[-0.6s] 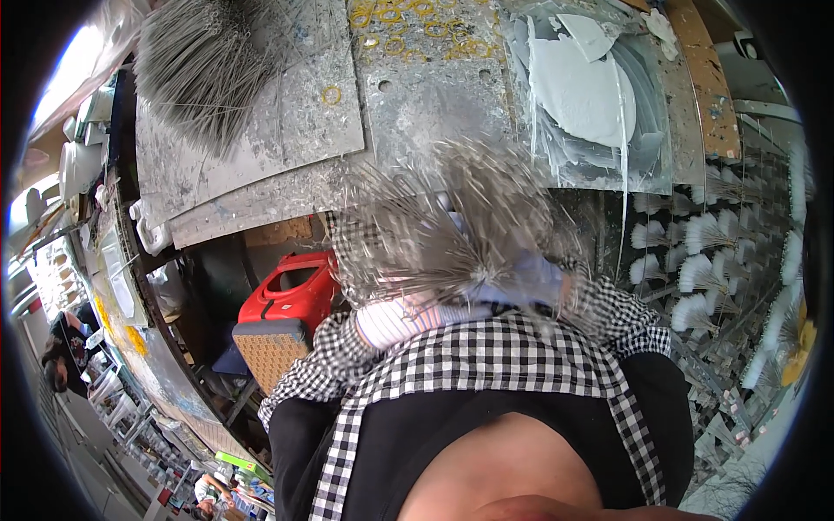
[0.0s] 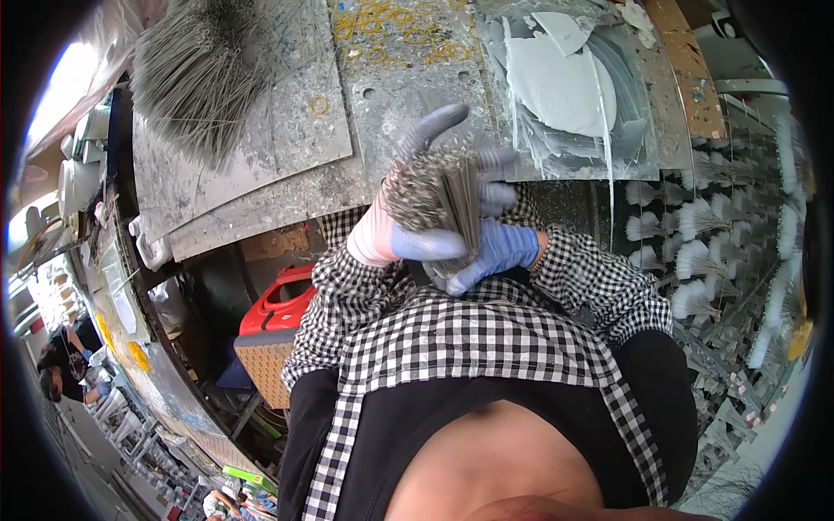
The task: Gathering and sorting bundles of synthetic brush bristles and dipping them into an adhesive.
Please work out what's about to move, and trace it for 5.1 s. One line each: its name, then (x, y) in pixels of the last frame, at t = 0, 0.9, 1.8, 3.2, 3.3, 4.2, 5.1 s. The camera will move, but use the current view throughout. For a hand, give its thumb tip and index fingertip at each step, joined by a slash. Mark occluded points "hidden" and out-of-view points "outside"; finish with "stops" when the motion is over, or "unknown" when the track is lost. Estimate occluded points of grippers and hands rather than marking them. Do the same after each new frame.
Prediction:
bundle of gray synthetic bristles: (437, 208) (402, 95) hidden (395, 125) (407, 199) (492, 233) (454, 193)
left hand: (455, 236)/(470, 117) (447, 108)/(415, 69) (447, 125)/(449, 93) (445, 144)/(435, 116) (435, 206)/(424, 119) (391, 241)/(380, 217) (452, 238)/(454, 214)
right hand: (455, 296)/(427, 271) (437, 119)/(419, 74) (330, 167)/(332, 117) (408, 178)/(421, 91) (435, 229)/(441, 146) (452, 241)/(447, 228) (445, 257)/(438, 229)

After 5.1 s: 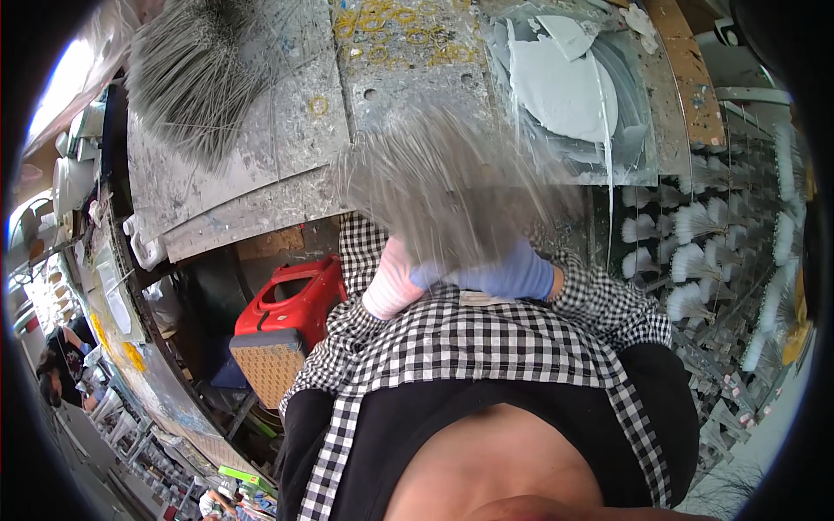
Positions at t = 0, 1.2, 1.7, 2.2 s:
bundle of gray synthetic bristles: (453, 198) (455, 202) (472, 196) (435, 207)
left hand: (451, 243)/(452, 219) (417, 209)/(404, 183) (424, 259)/(405, 182) (471, 243)/(464, 163)
right hand: (444, 263)/(437, 235) (456, 268)/(446, 252) (462, 265)/(451, 246) (462, 287)/(428, 215)

